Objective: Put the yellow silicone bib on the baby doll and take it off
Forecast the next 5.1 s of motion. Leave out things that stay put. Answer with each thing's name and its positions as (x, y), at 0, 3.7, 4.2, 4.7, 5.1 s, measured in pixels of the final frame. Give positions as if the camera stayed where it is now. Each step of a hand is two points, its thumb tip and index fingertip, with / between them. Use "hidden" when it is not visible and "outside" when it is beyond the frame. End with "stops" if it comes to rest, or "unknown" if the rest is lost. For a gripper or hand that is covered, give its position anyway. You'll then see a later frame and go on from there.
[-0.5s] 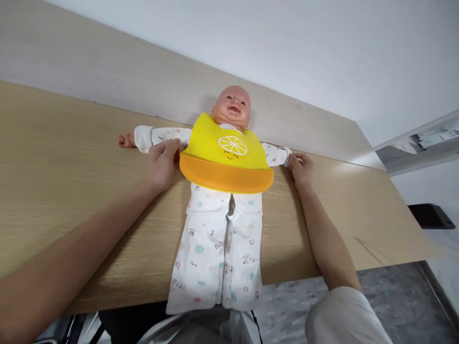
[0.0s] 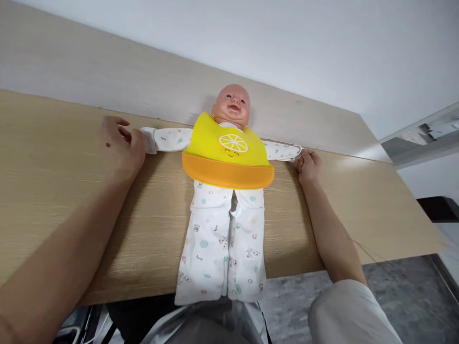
yellow silicone bib: (228, 154) hidden hidden hidden (228, 276)
baby doll in white onesie: (226, 194) hidden hidden (242, 223) (240, 206)

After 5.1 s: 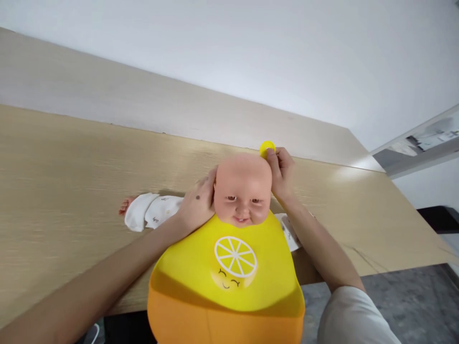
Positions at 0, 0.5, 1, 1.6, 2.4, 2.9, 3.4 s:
yellow silicone bib: (228, 277) (226, 270) (225, 271) (231, 277) (351, 223) stops
baby doll in white onesie: (240, 215) (237, 208) (237, 211) (238, 268) stops
left hand: (221, 192)/(225, 173) (213, 191)/(218, 184) (212, 192)/(217, 186) (248, 218)/(286, 186) (209, 184)/(205, 186) (207, 200)/(194, 210) unknown
right hand: (271, 149)/(268, 163) (259, 162)/(258, 170) (261, 167)/(263, 168) (235, 217)/(230, 212) (374, 204)/(379, 209) (371, 197)/(377, 196) (279, 206)/(271, 201)

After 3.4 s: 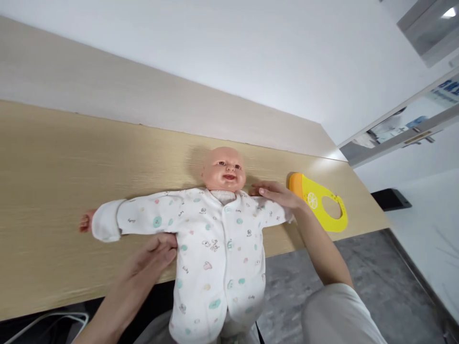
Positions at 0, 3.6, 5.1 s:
baby doll in white onesie: (220, 244) hidden (208, 159)

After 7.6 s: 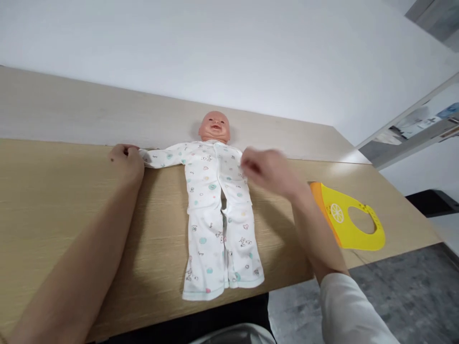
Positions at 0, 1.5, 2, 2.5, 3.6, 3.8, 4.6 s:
yellow silicone bib: (344, 218) hidden (340, 215) (341, 216) (303, 193) (227, 217) hidden
left hand: (133, 153)/(140, 152) (186, 169)/(183, 163) unknown

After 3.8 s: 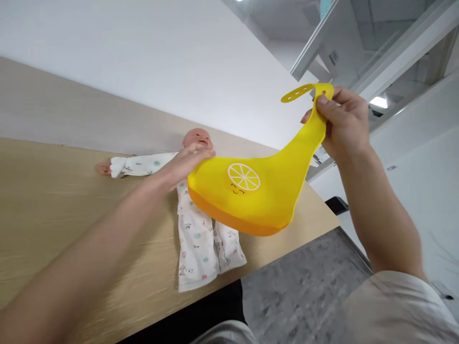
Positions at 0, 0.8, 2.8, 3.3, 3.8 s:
yellow silicone bib: (251, 186) (237, 167) (220, 186) (210, 167) (201, 172)
left hand: (216, 153)/(212, 152) (209, 146)/(216, 128) unknown
right hand: (318, 92)/(318, 102) (299, 67)/(300, 78) (302, 101)/(304, 106) unknown

